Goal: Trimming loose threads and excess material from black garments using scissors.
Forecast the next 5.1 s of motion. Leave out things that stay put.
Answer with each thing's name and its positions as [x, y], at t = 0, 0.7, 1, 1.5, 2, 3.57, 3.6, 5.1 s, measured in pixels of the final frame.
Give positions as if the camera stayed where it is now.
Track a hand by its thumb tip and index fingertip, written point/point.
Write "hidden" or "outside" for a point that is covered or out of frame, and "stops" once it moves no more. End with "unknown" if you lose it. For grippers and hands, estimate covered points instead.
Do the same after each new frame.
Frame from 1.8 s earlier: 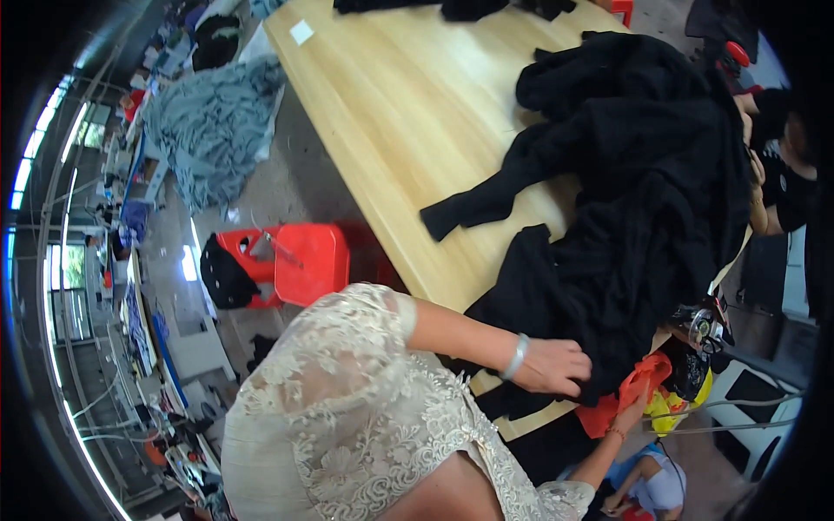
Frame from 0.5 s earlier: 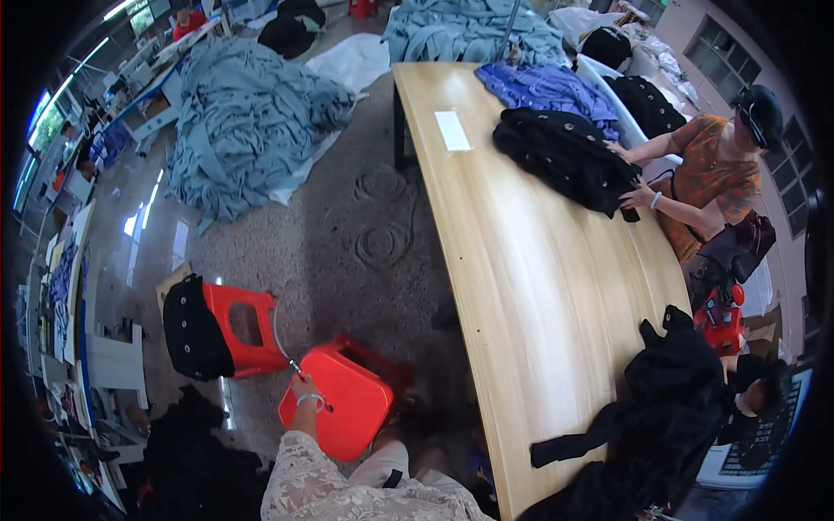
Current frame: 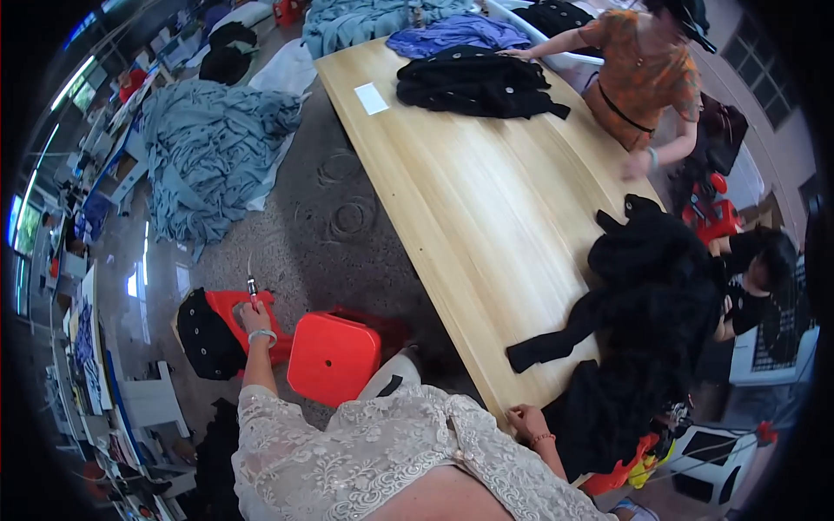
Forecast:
red-handled air blow gun: [253, 294] [384, 247] [383, 185] [369, 145] [372, 150] [377, 120] [378, 118] [426, 46]
black buttoned cardigan: [476, 82] [476, 82] [476, 82] [476, 82] [476, 82] [482, 93] [482, 94] [438, 102]
left hand: [259, 300]/[252, 303] [413, 292]/[422, 275] [422, 281]/[439, 269] [260, 144]/[280, 126] [223, 68]/[238, 37] [447, 107]/[468, 96] [444, 108]/[465, 100] [412, 90]/[422, 85]
right hand: [507, 412]/[512, 411] [421, 321]/[435, 285] [419, 287]/[423, 273] [421, 236]/[427, 228] [430, 241]/[431, 237] [378, 212]/[386, 213] [378, 210]/[386, 211] [430, 166]/[455, 152]

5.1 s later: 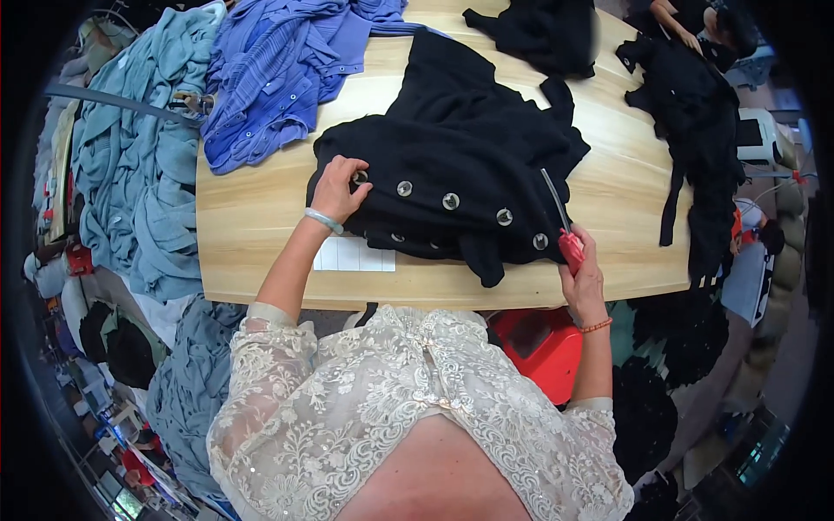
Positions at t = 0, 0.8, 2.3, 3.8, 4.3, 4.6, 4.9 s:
red-handled air blow gun: [569, 245] [652, 219] [462, 266] [615, 195] [562, 267] [570, 265] [573, 271]
black buttoned cardigan: [450, 176] [445, 176] [457, 181] [507, 171] [514, 172] [497, 166] [509, 169]
left hand: [365, 185]/[364, 165] [372, 176]/[373, 164] [407, 193]/[410, 180] [492, 203]/[498, 185] [500, 206]/[508, 193] [523, 186]/[530, 174] [531, 192]/[532, 183]
right hand: [567, 263]/[577, 230] [620, 225]/[632, 199] [466, 284]/[473, 275] [607, 196]/[614, 196] [553, 272]/[558, 268] [564, 268]/[569, 262] [566, 276]/[570, 269]

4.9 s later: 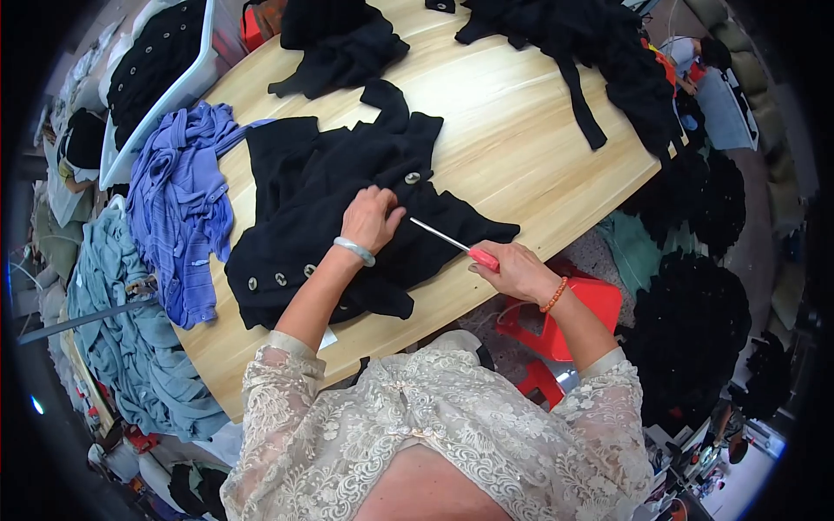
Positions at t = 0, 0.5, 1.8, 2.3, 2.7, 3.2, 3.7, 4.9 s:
red-handled air blow gun: [482, 258] [497, 249] [355, 115] [366, 195] [349, 129] [354, 187] [340, 97] [313, 192]
black buttoned cardigan: [339, 219] [334, 221] [293, 240] [293, 234] [291, 215] [292, 225] [282, 225] [249, 254]
left hand: [399, 211]/[394, 202] [425, 204]/[427, 189] [232, 248]/[214, 232] [244, 268]/[245, 254] [240, 238]/[225, 222] [265, 303]/[258, 282] [233, 286]/[233, 272] [220, 341]/[203, 327]
right hand: [474, 269]/[480, 256] [487, 257]/[496, 251] [348, 146]/[374, 130] [375, 219]/[381, 208] [342, 158]/[364, 147] [367, 204]/[367, 196] [332, 129]/[350, 114] [315, 222]/[317, 203]

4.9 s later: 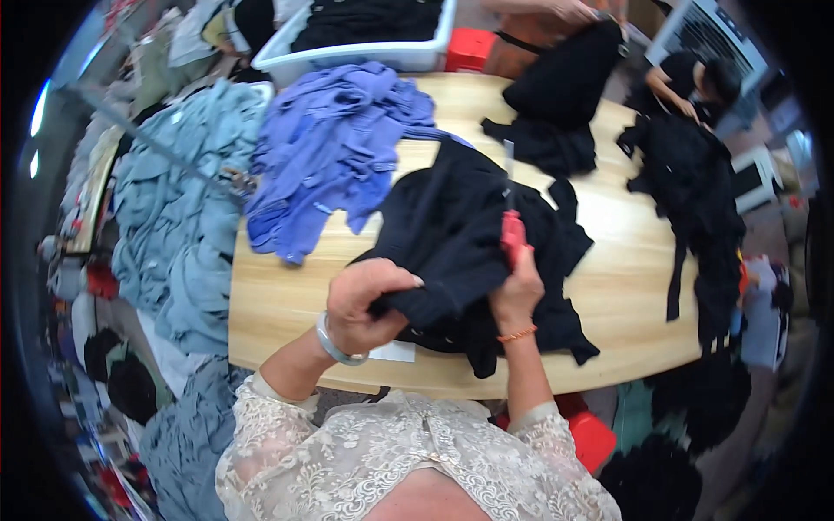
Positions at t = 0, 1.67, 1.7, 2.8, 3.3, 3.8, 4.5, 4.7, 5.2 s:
red-handled air blow gun: [512, 234] [529, 292] [520, 290] [419, 309] [563, 232] [587, 209] [496, 155] [543, 146] [668, 383]
black buttoned cardigan: [456, 247] [448, 268] [447, 270] [459, 277] [452, 271] [441, 260] [450, 256] [444, 239] [476, 370]
left hand: [397, 304]/[408, 282] [542, 283]/[550, 257] [542, 283]/[550, 256] [356, 276]/[344, 262] [347, 300]/[343, 285] [342, 264]/[344, 254] [383, 226]/[378, 220] [367, 235]/[362, 225] [336, 383]/[332, 375]
right hand: [497, 257]/[509, 245] [537, 307]/[547, 295] [528, 306]/[538, 292] [429, 326]/[436, 313] [541, 244]/[551, 256] [567, 216]/[572, 231] [491, 175]/[500, 170] [531, 175]/[539, 170] [635, 390]/[647, 377]

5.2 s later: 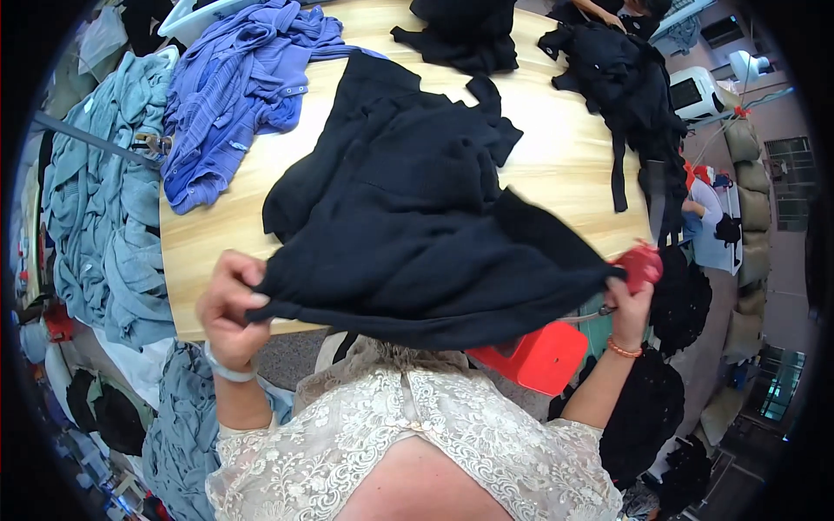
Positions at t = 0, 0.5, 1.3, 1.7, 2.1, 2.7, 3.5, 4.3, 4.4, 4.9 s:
red-handled air blow gun: [639, 266] [443, 157] [418, 81] [642, 259] [594, 236] [471, 139] [514, 142] [547, 152] [545, 167] [507, 172]
black buttoned cardigan: [424, 267] [381, 251] [380, 191] [395, 295] [399, 265] [394, 298] stops
black buttoned cardigan: hidden hidden hidden [388, 126] [388, 126] [374, 112] [388, 133] [407, 137] [393, 143] [389, 152]
left hand: [271, 311]/[262, 299] [289, 328]/[279, 326] [270, 226]/[260, 223] [197, 329]/[180, 323] [236, 283]/[225, 275] [324, 181]/[326, 154] [307, 210]/[331, 160] [385, 174]/[388, 148] [467, 170]/[474, 140] [479, 180]/[485, 151]
right hand: [604, 276]/[613, 261] [440, 184]/[445, 172] [420, 104]/[430, 102] [613, 279]/[617, 255] [573, 257]/[576, 247] [470, 159]/[475, 147] [521, 164]/[523, 150] [542, 159]/[556, 159] [542, 174]/[554, 169] [512, 186]/[521, 178]

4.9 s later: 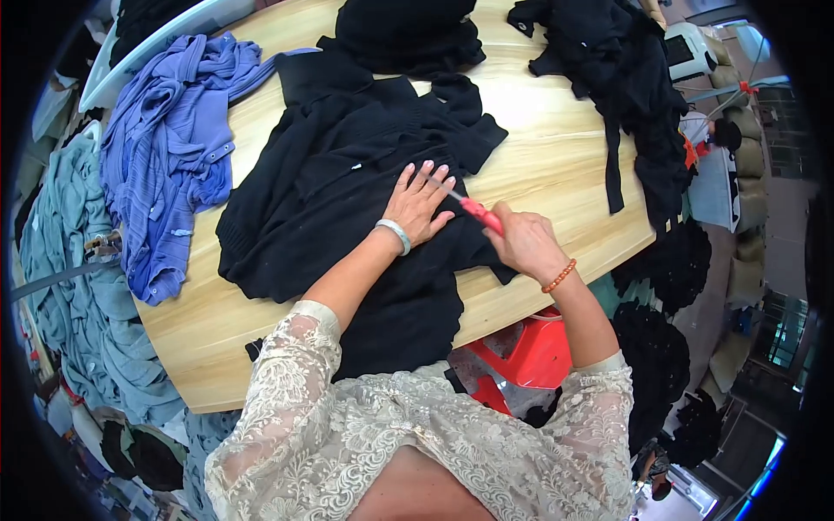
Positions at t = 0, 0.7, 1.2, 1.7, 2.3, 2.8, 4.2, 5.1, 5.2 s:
red-handled air blow gun: [480, 214] [487, 231] [390, 257] [292, 305] [396, 230] [441, 163] [337, 82] [469, 108] [538, 236]
black buttoned cardigan: [339, 202] [327, 204] [323, 204] [326, 207] [315, 204] [317, 214] [342, 326] stops
black buttoned cardigan: hidden hidden hidden hidden hidden hidden [301, 126] [292, 237] [311, 279]
left hand: [449, 215]/[452, 179] [448, 213]/[442, 174] [318, 254]/[286, 223] [241, 288]/[235, 273] [282, 252]/[262, 230] [218, 279]/[219, 269] [264, 269]/[258, 249] [220, 354]/[216, 344] [217, 366]/[216, 360]
right hand: [487, 233]/[498, 220] [494, 246]/[505, 235] [402, 272]/[410, 256] [310, 310]/[313, 294] [391, 244]/[415, 242] [431, 181]/[450, 186] [317, 114]/[357, 110] [431, 162]/[451, 167] [486, 262]/[493, 253]

